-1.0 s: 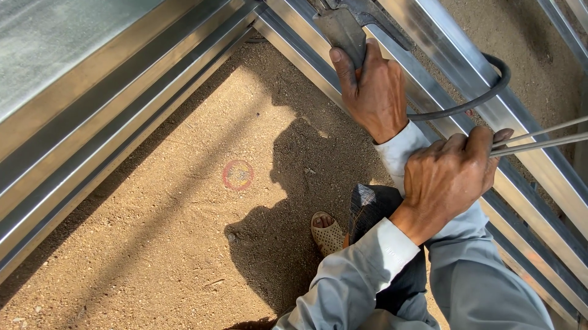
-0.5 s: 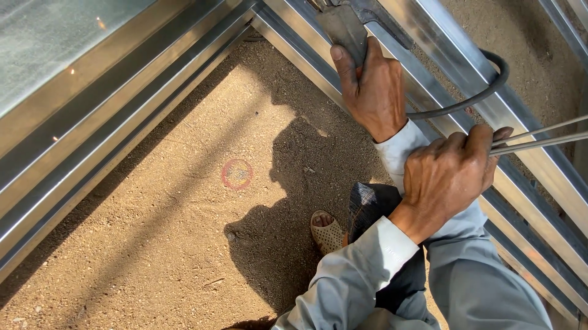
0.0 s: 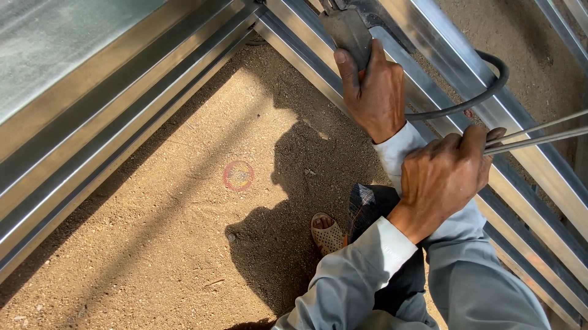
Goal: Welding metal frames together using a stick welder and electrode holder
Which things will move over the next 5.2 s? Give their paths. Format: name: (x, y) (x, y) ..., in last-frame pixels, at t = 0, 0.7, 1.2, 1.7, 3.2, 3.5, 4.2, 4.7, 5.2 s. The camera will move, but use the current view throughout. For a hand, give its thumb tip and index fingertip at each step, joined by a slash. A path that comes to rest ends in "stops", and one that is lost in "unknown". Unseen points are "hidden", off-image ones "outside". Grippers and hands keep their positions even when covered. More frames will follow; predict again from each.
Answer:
black electrode holder with cable: (350, 36) (342, 36) (342, 37) (343, 38) (343, 39) (341, 38) (341, 39) (344, 39) (364, 49)
bunch of gray welding rods: (529, 138) (531, 136) (532, 136) (533, 133) (535, 128) (535, 128) (534, 129) (533, 127) (546, 140)
left hand: (498, 140)/(472, 148) (495, 140)/(469, 148) (484, 149)/(468, 144) (491, 141)/(468, 146) (483, 147)/(465, 139) (483, 145)/(464, 137) (487, 142)/(464, 135) (490, 137)/(464, 138) (508, 147)/(476, 151)
right hand: (338, 54)/(361, 55) (333, 55)/(356, 58) (334, 56)/(356, 61) (334, 58)/(356, 59) (333, 59)/(356, 58) (332, 57)/(355, 59) (332, 57)/(355, 61) (334, 57)/(356, 60) (354, 71)/(367, 69)

